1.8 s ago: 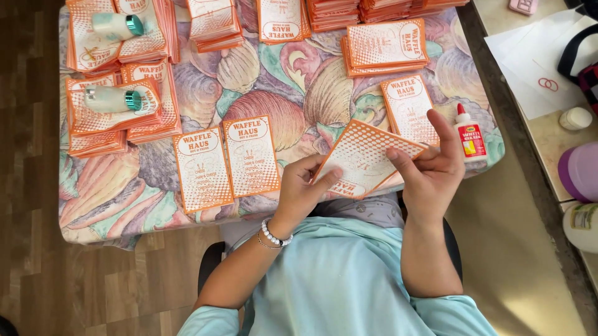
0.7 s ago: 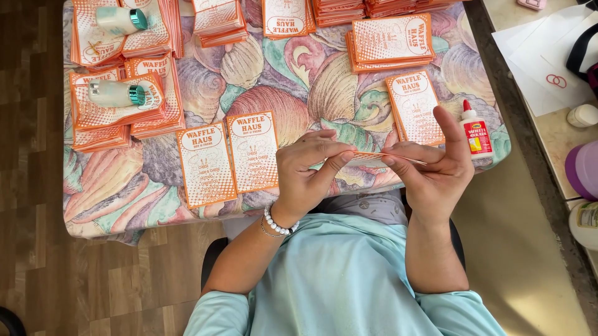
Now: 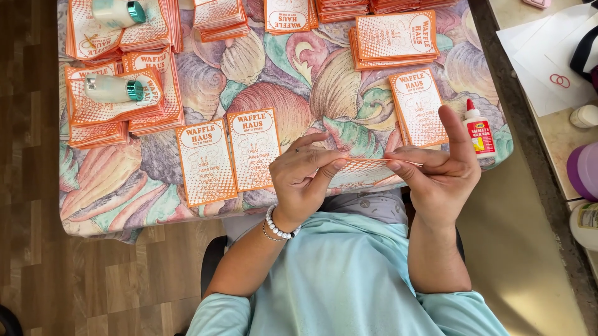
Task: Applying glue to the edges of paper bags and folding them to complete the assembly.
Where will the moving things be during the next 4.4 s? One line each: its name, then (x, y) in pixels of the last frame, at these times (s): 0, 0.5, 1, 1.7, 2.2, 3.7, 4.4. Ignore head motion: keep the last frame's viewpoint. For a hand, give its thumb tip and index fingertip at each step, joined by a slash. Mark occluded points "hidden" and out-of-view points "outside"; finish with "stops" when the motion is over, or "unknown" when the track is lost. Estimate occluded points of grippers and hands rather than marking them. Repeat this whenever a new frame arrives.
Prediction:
orange and white Waffle Haus paper bag: (363, 171) (340, 173) (338, 167) (350, 164) (347, 175) (366, 164) (369, 168)
left hand: (344, 156)/(346, 158) (308, 155)/(308, 152) (316, 159)/(316, 152) (340, 164)/(339, 162) (340, 161)/(340, 158) (323, 153)/(322, 146) (321, 157)/(321, 155)
right hand: (388, 164)/(447, 111) (465, 142)/(533, 110) (361, 153)/(394, 116) (366, 162)/(401, 121) (354, 150)/(355, 154) (407, 149)/(433, 120) (418, 144)/(454, 113)

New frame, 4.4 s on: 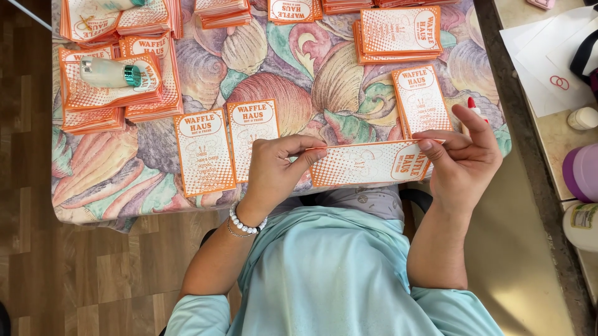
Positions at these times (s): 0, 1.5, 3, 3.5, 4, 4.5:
orange and white Waffle Haus paper bag: (372, 161) (355, 166) (388, 159) (382, 161) (387, 159) (388, 162)
left hand: (324, 150)/(323, 147) (328, 153)/(329, 149) (337, 168)/(312, 139) (360, 140)/(348, 105) (318, 136)/(307, 155) (325, 159)/(306, 166)
right hand: (421, 140)/(459, 109) (339, 151)/(341, 144) (389, 129)/(394, 139) (375, 136)/(380, 144) (381, 135)/(386, 142) (385, 136)/(389, 143)

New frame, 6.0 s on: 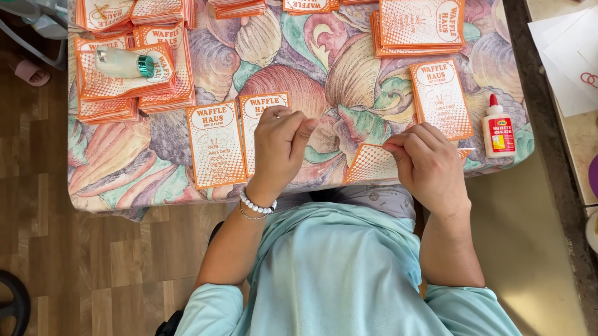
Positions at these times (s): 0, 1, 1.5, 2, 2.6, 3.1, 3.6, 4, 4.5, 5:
orange and white Waffle Haus paper bag: (394, 164) (383, 161) (389, 156) (380, 162) (362, 166) (375, 197) (349, 188) (349, 191) (325, 188) (333, 183)
left hand: (319, 123)/(310, 139) (329, 135)/(327, 148) (306, 136)/(312, 161) (360, 148)/(360, 146) (323, 147)/(323, 147) (340, 181)/(338, 181) (320, 174)/(319, 177) (297, 169)/(297, 174) (292, 167)/(293, 171) (281, 160)/(283, 163)
right hand: (389, 141)/(392, 147) (381, 141)/(385, 148) (390, 136)/(394, 146) (377, 142)/(378, 144) (420, 143)/(422, 146) (477, 205)/(467, 159) (378, 169)/(387, 176) (482, 153)/(475, 158) (315, 183)/(331, 158) (456, 143)/(455, 146)

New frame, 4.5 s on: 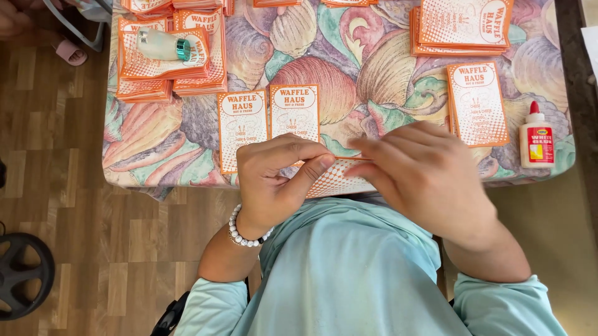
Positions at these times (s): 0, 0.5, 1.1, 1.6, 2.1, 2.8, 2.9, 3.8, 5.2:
orange and white Waffle Haus paper bag: (360, 177) (374, 174) (364, 167) (377, 178) (369, 169) (354, 163) (353, 165) (359, 165) (473, 103)
left hand: (329, 153)/(329, 158) (318, 145)/(318, 150) (303, 141)/(303, 142) (307, 154)/(305, 150) (314, 143)/(314, 144) (308, 139)/(305, 143) (297, 140)/(294, 143) (305, 127)/(301, 127) (390, 135)/(406, 112)
right hand: (349, 173)/(368, 148) (499, 145)/(497, 147) (417, 143)/(443, 121) (456, 154)/(506, 119) (516, 118)/(539, 96) (514, 138)/(494, 145) (533, 128)/(523, 135) (499, 122)/(495, 112) (431, 112)/(439, 70)

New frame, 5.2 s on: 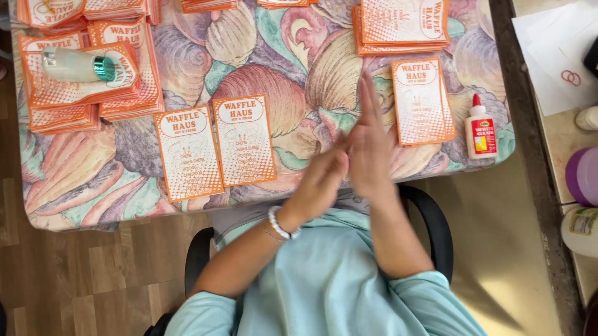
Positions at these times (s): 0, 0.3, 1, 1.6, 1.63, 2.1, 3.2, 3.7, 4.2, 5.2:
orange and white Waffle Haus paper bag: (245, 140) (245, 140) (245, 140) (245, 140) (245, 140) (245, 140) (245, 140) (245, 140) (245, 140) (351, 147)
left hand: (338, 153)/(354, 124) (305, 132)/(324, 72) (286, 138)/(301, 80) (281, 138)/(273, 140) (272, 134)/(267, 139) (297, 145)/(299, 146) (265, 200)/(254, 178) (258, 189)/(252, 189) (269, 198)/(259, 175) (309, 164)/(296, 154)
right hand: (375, 128)/(379, 80) (309, 175)/(305, 126) (296, 162)/(288, 106) (321, 139)/(310, 156) (319, 137)/(310, 156) (295, 163)/(287, 139) (289, 125)/(287, 115) (318, 216)/(313, 216) (297, 200)/(301, 163) (390, 135)/(395, 136)

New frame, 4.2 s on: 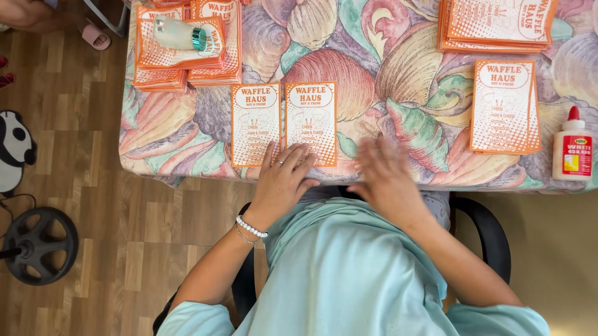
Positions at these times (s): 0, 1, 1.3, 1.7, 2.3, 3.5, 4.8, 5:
orange and white Waffle Haus paper bag: (310, 124) (416, 140) (421, 133) (416, 123) (397, 124) (388, 108) stops
white glue bottle with red cap: (573, 152) (573, 152) (573, 152) (573, 152) (573, 152) (573, 152) (461, 154) (405, 144)
left hand: (321, 180)/(315, 156) (368, 152)/(356, 140) (367, 136)/(357, 129) (355, 111)/(346, 109) (354, 109)/(344, 95) (344, 149)/(351, 133) (341, 170)/(353, 162) (340, 171)/(355, 165)
right hand: (346, 188)/(357, 152) (458, 138)/(463, 139) (468, 133)/(471, 130) (473, 137)/(473, 130) (385, 153)/(387, 134) (418, 131)/(406, 117) (471, 150)/(483, 170) (404, 151)/(419, 140)

